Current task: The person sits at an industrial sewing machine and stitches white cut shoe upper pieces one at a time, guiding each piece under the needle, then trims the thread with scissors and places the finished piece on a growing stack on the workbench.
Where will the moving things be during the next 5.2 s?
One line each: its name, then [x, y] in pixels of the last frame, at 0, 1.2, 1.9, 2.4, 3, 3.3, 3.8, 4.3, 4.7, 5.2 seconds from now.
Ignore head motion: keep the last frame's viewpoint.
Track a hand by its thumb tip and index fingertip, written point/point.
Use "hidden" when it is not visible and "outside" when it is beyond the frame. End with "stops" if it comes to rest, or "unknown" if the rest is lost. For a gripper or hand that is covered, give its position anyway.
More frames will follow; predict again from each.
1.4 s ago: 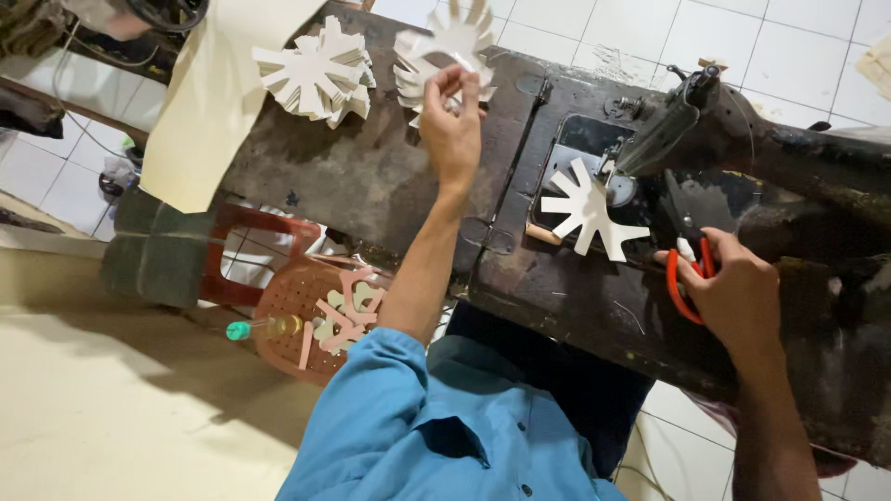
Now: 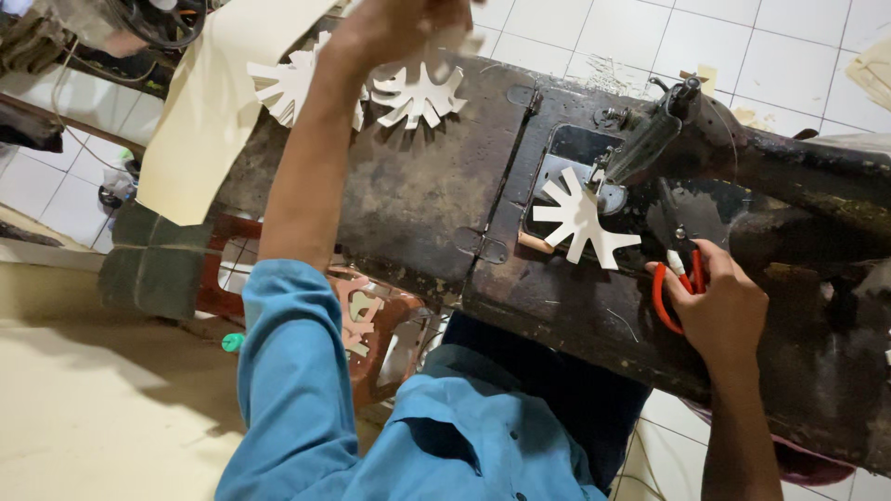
white fan-shaped shoe upper piece: [583, 220] [578, 224] [569, 220] [567, 204] [564, 191] [560, 189] [561, 184] [554, 179] stops
red-handled scissors: [679, 255] [716, 291] [727, 297] stops
left hand: [463, 13]/[472, 10] [609, 258]/[601, 233] [605, 259]/[586, 219] [599, 247]/[581, 202] [585, 233]/[575, 183] [574, 222]/[579, 176] [569, 203]/[588, 174] [582, 220]/[585, 181] [575, 213]/[590, 183] [575, 206]/[594, 176]
right hand: [654, 267]/[699, 243] [688, 298]/[735, 266] [611, 231]/[603, 210] [613, 231]/[602, 212] [614, 229]/[606, 210] [613, 230]/[607, 211] [615, 231]/[604, 212] [634, 198]/[642, 228] [638, 206]/[627, 205] [635, 200]/[628, 209]

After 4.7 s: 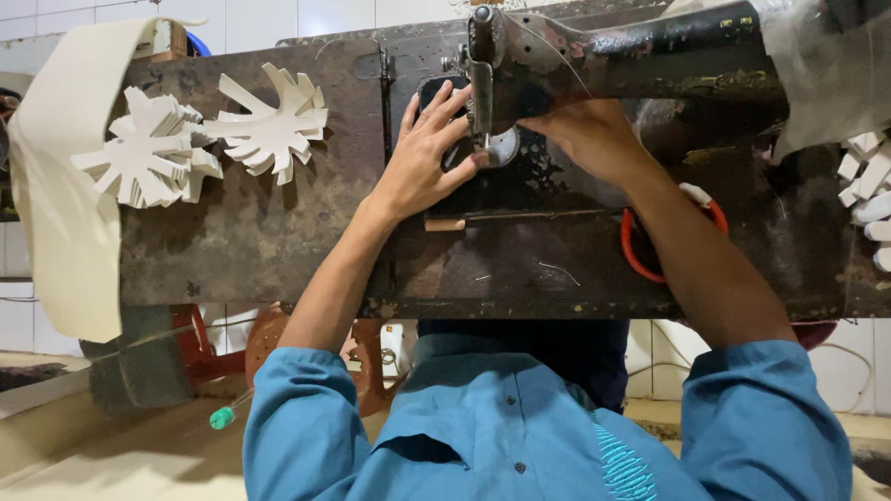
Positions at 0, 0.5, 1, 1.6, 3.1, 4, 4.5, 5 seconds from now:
white fan-shaped shoe upper piece: [448, 125] [446, 125] [444, 125] [444, 124] [431, 112] [430, 108] [443, 173] [446, 179]
left hand: [477, 163]/[479, 124] [474, 155]/[481, 114] [473, 151]/[475, 116] [473, 156]/[477, 125] [475, 174]/[450, 135] [465, 148]/[462, 131] [489, 208]/[472, 184] [485, 231]/[468, 179]
right hand: [539, 127]/[530, 129] [531, 124]/[531, 134] [525, 123]/[536, 143] [531, 123]/[528, 133] [534, 124]/[529, 122] [528, 129]/[541, 153] [528, 124]/[523, 122] [526, 128]/[524, 132]

